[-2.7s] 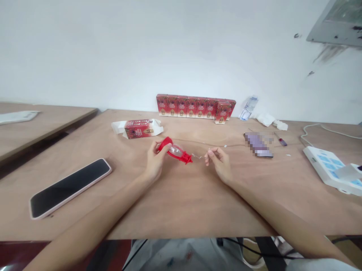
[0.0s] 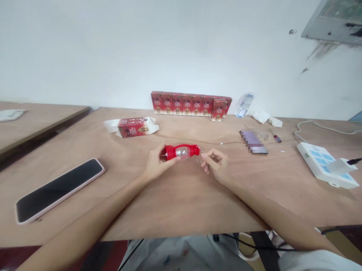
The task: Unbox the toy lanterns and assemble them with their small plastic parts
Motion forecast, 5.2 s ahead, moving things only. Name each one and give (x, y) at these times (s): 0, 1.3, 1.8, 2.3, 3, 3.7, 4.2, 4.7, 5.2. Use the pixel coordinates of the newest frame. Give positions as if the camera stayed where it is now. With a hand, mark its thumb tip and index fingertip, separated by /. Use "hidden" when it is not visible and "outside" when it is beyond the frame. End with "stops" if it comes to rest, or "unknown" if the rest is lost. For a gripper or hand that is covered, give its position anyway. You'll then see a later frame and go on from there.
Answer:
red toy lantern: (182, 153) (189, 158) (209, 144) stops
red lantern carton: (132, 127) (132, 127) (128, 128) (159, 131) (175, 161) (171, 161) (172, 158) (168, 161) (168, 163)
thin wire lantern handle: (203, 154) (198, 160) hidden hidden hidden hidden hidden hidden hidden
left hand: (181, 159)/(174, 152) (184, 151)/(192, 172) (162, 135)/(163, 124) (164, 140)/(162, 125) (178, 173)/(181, 163) (180, 175)/(189, 170) (179, 176)/(185, 164) (179, 170)/(184, 161) (179, 174)/(184, 165)
right hand: (202, 154)/(205, 160) (193, 171)/(195, 151) (203, 149)/(211, 137) (197, 163)/(202, 150) (197, 169)/(190, 165) (196, 165)/(190, 162) (195, 170)/(190, 171) (195, 169)/(191, 170) (191, 174)/(192, 177)

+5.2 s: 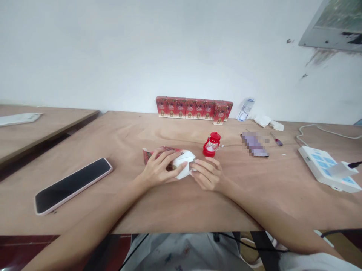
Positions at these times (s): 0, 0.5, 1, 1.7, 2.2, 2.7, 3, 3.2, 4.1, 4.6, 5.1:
red toy lantern: (212, 145) (212, 145) (212, 145) (212, 145) (212, 145) (212, 145) (212, 145) (212, 145) (212, 145) (212, 145) (219, 136)
red lantern carton: (172, 160) (171, 158) (169, 165) (171, 166) (174, 169) (170, 166) (171, 166) (172, 167) (179, 158) (183, 161) (183, 163)
left hand: (181, 173)/(186, 164) (182, 170)/(185, 162) (184, 174)/(188, 161) (183, 174)/(185, 165) (187, 182)/(189, 173) (187, 178)/(188, 171) (187, 180)/(187, 173) (187, 186)/(187, 180) (179, 159)/(175, 139) (185, 167)/(169, 146) (186, 168)/(169, 146)
right hand: (193, 173)/(193, 176) (193, 172)/(196, 176) (193, 175)/(191, 165) (196, 172)/(188, 167) (197, 174)/(194, 164) (192, 176)/(195, 169) (189, 179)/(191, 163) (188, 183)/(184, 165) (190, 174)/(182, 173) (207, 150)/(214, 134) (211, 139)/(223, 124)

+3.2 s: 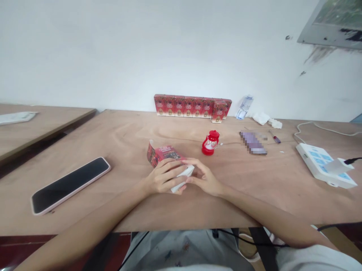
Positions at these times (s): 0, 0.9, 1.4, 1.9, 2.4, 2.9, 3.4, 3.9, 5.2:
red toy lantern: (210, 143) (210, 143) (211, 143) (218, 134) (192, 133) (186, 137) (187, 147) (190, 152) hidden
red lantern carton: (171, 165) (179, 156) (184, 159) (185, 160) (185, 161) (186, 162) (186, 162) (187, 160) (221, 121)
left hand: (186, 184)/(186, 178) (178, 157)/(174, 137) (184, 166)/(167, 145) (185, 166)/(168, 145) (186, 167)/(169, 145) (186, 167)/(170, 145) (186, 168)/(169, 141) (186, 168)/(183, 146) (173, 151)/(167, 136)
right hand: (187, 182)/(183, 164) (189, 172)/(181, 171) (207, 148)/(213, 132) (211, 137)/(222, 122) (183, 141)/(197, 114) (181, 149)/(182, 125) (186, 150)/(191, 147) (197, 136)/(188, 131) (221, 122)/(229, 106)

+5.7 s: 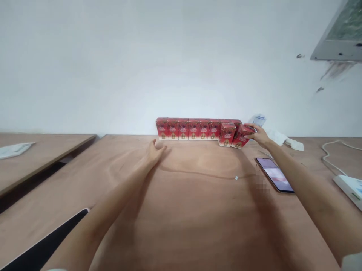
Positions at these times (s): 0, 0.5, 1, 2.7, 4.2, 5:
red lantern carton: (162, 128) (161, 127) (165, 144) (193, 197) hidden (164, 187)
left hand: (166, 146)/(155, 139) (169, 133)/(160, 130) (170, 151)/(159, 143) (187, 200)/(185, 182) unknown
right hand: (244, 136)/(246, 125) (232, 138)/(241, 125) (218, 158)/(223, 143) (208, 189)/(206, 188) (210, 176)/(206, 170) (185, 190)/(189, 177)

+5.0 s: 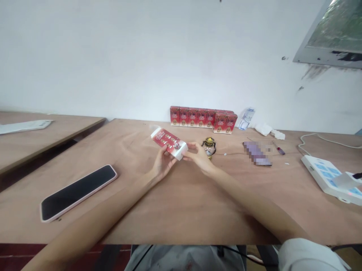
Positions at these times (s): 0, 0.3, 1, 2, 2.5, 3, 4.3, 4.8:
red lantern carton: (169, 142) (171, 143) (169, 143) (172, 146) (165, 136) (130, 128) (185, 124) (147, 126)
left hand: (169, 146)/(171, 146) (172, 150)/(174, 148) (168, 145)/(170, 145) (175, 150)/(172, 147) (162, 137)/(160, 138) (137, 122)/(137, 123) (190, 137)/(184, 128) unknown
right hand: (183, 152)/(186, 146) (186, 156)/(188, 148) (182, 159)/(186, 144) (180, 154)/(181, 152) (188, 146)/(189, 142) (205, 140)/(204, 134) (183, 151)/(187, 123) (208, 150)/(202, 141)

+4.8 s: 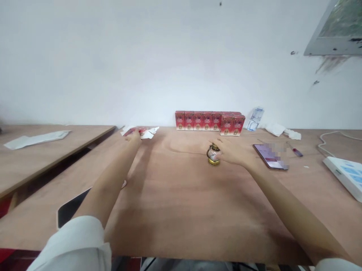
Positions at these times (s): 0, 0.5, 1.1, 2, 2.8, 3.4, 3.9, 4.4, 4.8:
red lantern carton: (152, 134) (139, 134) stops
gold toy lantern: (214, 154) (208, 151) (188, 157) (186, 157) (194, 163) (183, 154) (181, 154) (189, 167) (190, 168)
thin wire lantern handle: hidden hidden hidden (197, 156) (209, 157) (215, 147) (218, 146) hidden hidden
right hand: (216, 155)/(209, 145) (209, 150)/(206, 142) (190, 161)/(193, 159) (198, 155)/(197, 158) (203, 152)/(206, 154) (219, 143)/(216, 147) (218, 148)/(215, 147) (194, 170)/(192, 166) (194, 170)/(193, 171)

